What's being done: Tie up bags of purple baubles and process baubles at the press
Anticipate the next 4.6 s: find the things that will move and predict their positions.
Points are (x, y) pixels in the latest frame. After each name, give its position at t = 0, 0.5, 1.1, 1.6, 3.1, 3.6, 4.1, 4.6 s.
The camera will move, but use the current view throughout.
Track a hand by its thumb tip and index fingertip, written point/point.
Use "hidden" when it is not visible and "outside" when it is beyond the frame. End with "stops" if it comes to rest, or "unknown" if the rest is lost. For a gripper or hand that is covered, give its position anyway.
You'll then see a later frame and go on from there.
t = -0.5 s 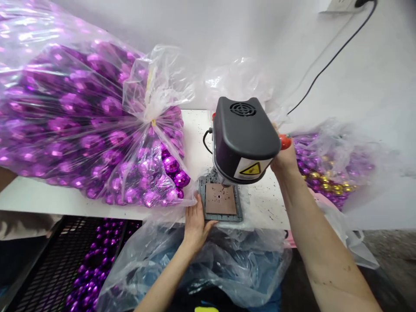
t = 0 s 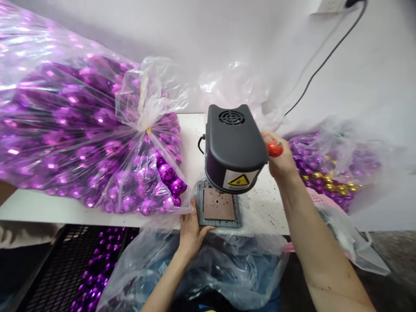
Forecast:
press lever with red knob: (274, 149) (282, 150) (282, 150) (282, 150) (282, 150) (282, 150) (282, 150) (294, 173)
purple faceted bauble: hidden hidden (171, 176) (203, 230) (213, 200) (219, 201) stops
left hand: (208, 223)/(193, 199) (196, 230)/(200, 214) (174, 180)/(172, 163) (204, 239)/(205, 215) (220, 203)/(214, 190) (225, 209)/(220, 192) (224, 207)/(221, 195) (224, 206)/(223, 195)

